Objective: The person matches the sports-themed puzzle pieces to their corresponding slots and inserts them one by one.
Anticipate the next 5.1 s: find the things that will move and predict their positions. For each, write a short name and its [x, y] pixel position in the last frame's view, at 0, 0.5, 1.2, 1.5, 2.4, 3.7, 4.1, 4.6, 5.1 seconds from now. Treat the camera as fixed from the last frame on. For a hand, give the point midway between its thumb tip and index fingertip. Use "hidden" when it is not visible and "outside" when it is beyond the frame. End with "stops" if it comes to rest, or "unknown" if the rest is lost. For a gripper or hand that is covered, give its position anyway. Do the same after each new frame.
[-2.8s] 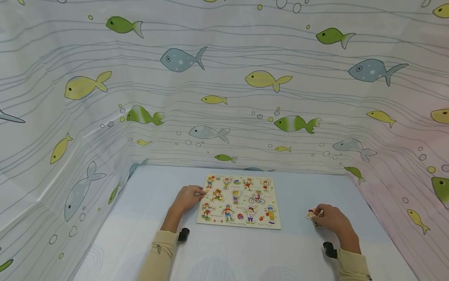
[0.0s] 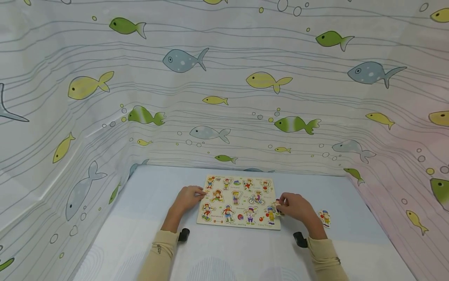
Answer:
puzzle piece of child in white top and purple trousers: [276, 208] [267, 209] [255, 213] [253, 214] stops
right hand: [275, 208] [265, 209] [255, 212] [252, 213] [247, 216] [254, 212] [261, 210] [272, 208] [287, 205]

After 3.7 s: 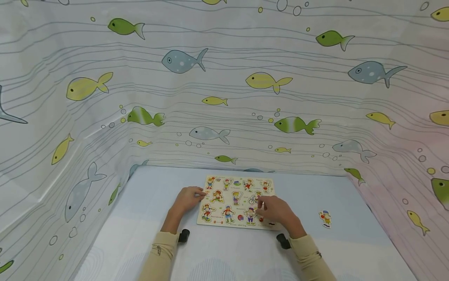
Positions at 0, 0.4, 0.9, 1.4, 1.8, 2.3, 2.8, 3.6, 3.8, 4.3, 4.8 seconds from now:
right hand: [254, 213] [261, 211] [272, 209] [287, 206] [298, 207] [310, 210] [318, 211] [322, 216] stops

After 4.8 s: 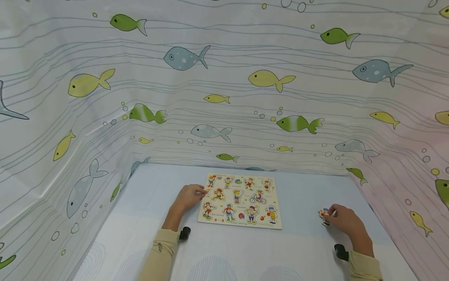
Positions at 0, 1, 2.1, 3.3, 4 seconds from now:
puzzle piece of child in yellow shirt and blue cap: [325, 216] [304, 212] [282, 212] [272, 213] [272, 215]
right hand: [324, 218] [303, 214] [280, 214] [269, 216] [269, 216]

